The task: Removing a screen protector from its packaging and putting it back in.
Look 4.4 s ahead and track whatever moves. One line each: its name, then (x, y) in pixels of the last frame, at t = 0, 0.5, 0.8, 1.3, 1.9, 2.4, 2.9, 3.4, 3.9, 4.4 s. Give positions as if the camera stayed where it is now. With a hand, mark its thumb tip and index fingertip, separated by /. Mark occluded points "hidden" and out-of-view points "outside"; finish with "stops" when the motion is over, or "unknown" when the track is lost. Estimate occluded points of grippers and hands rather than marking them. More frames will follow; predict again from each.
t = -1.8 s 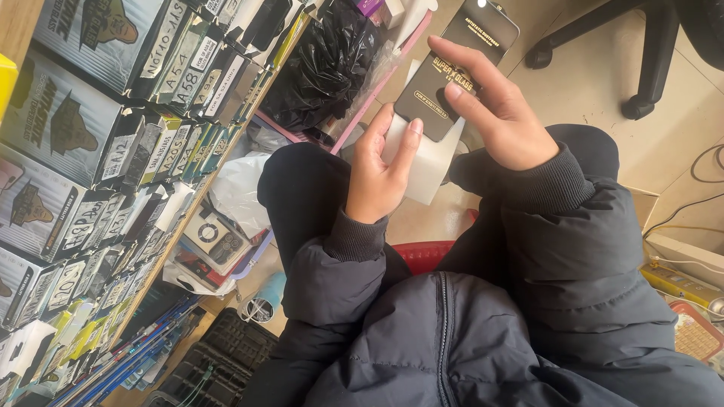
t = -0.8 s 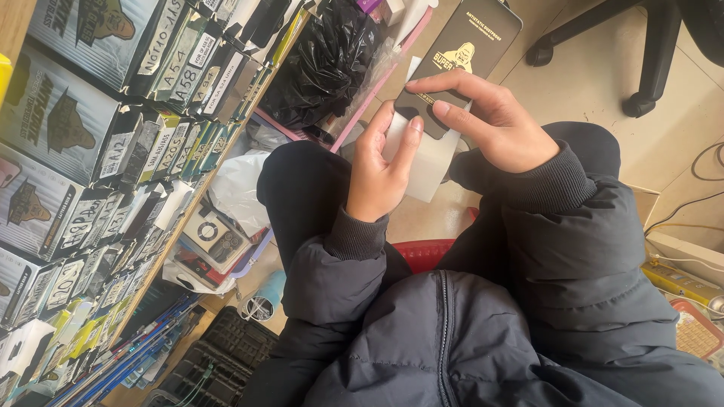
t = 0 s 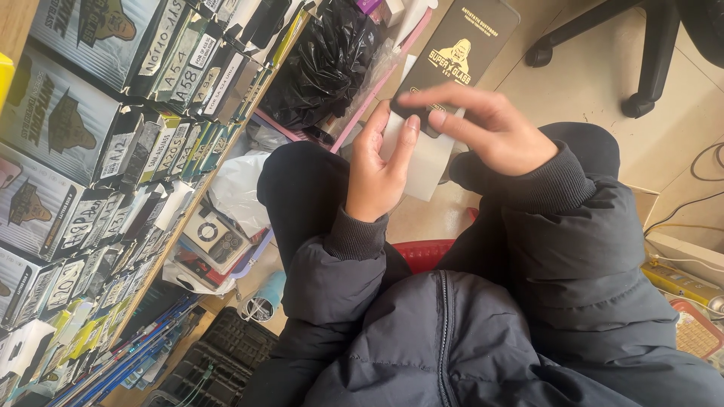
left hand: (413, 119)/(415, 125) (412, 121)/(410, 133) (412, 119)/(402, 136) (411, 118)/(410, 127) (412, 120)/(406, 132) (411, 119)/(402, 137) (410, 119)/(403, 135) (413, 119)/(409, 130) (411, 121)/(402, 135) (408, 119)/(404, 127)
right hand: (432, 117)/(404, 103) (430, 121)/(400, 108) (441, 103)/(416, 75) (435, 110)/(410, 96) (434, 111)/(408, 104) (435, 110)/(412, 99) (435, 110)/(412, 103) (437, 107)/(418, 110) (438, 107)/(416, 109) (435, 111)/(410, 108)

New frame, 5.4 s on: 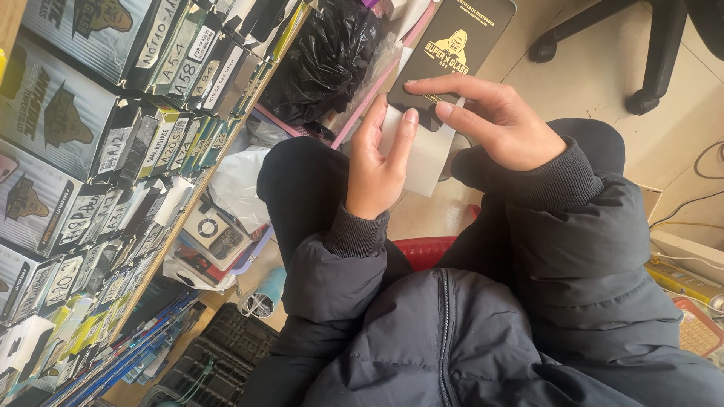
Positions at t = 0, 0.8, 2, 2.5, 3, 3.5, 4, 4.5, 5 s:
black screen protector with gold print: (450, 54) (453, 53) (409, 35) (418, 38) (427, 43) (428, 43) stops
white translucent sleeve: (419, 138) (420, 137) (401, 128) (405, 129) (411, 132) stops
left hand: (411, 113)/(408, 123) (411, 117)/(412, 116) (381, 103)/(389, 95) (388, 106)/(393, 108) (396, 107)/(403, 105) (400, 107)/(403, 87) (400, 110)/(401, 88) (400, 109)/(399, 94) (401, 109)/(401, 87)
right hand: (439, 107)/(411, 90) (437, 113)/(409, 106) (438, 119)/(415, 121) (445, 104)/(430, 110) (452, 92)/(437, 42) (441, 106)/(419, 63) (441, 103)/(417, 73) (436, 111)/(409, 88) (437, 108)/(416, 67)

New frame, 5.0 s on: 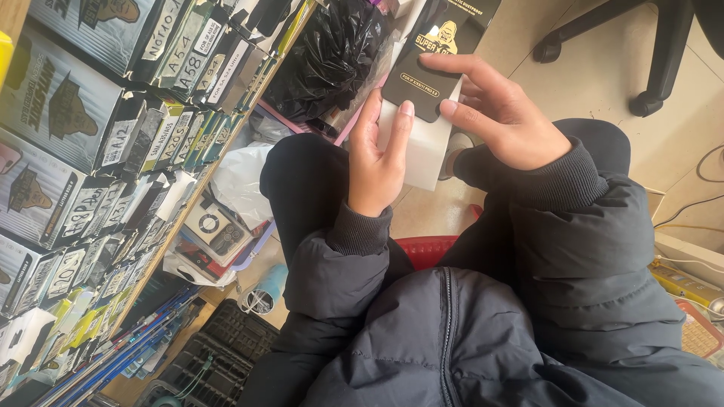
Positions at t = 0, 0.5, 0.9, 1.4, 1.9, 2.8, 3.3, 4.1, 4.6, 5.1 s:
black screen protector with gold print: (440, 43) (441, 44) (441, 45) (440, 45) (440, 44) (465, 45) (538, 5) (544, 5) (544, 5) (485, 53)
white translucent sleeve: (420, 132) (419, 133) (420, 133) (420, 133) (420, 134) (430, 136) (434, 126) (442, 123) (443, 122) (448, 130)
left hand: (407, 106)/(408, 84) (406, 108)/(399, 78) (406, 107)/(399, 76) (405, 107)/(393, 70) (406, 107)/(402, 84) (425, 113)/(426, 112) (419, 111)/(416, 134) (426, 113)/(424, 135) (426, 111)/(427, 131) (436, 122)/(436, 136)
right hand: (444, 105)/(424, 64) (443, 108)/(420, 78) (442, 108)/(420, 80) (441, 106)/(419, 78) (445, 97)/(418, 77) (462, 76)/outside (555, 21)/(560, 34) (536, 27)/outside (542, 28)/outside (494, 56)/(513, 32)

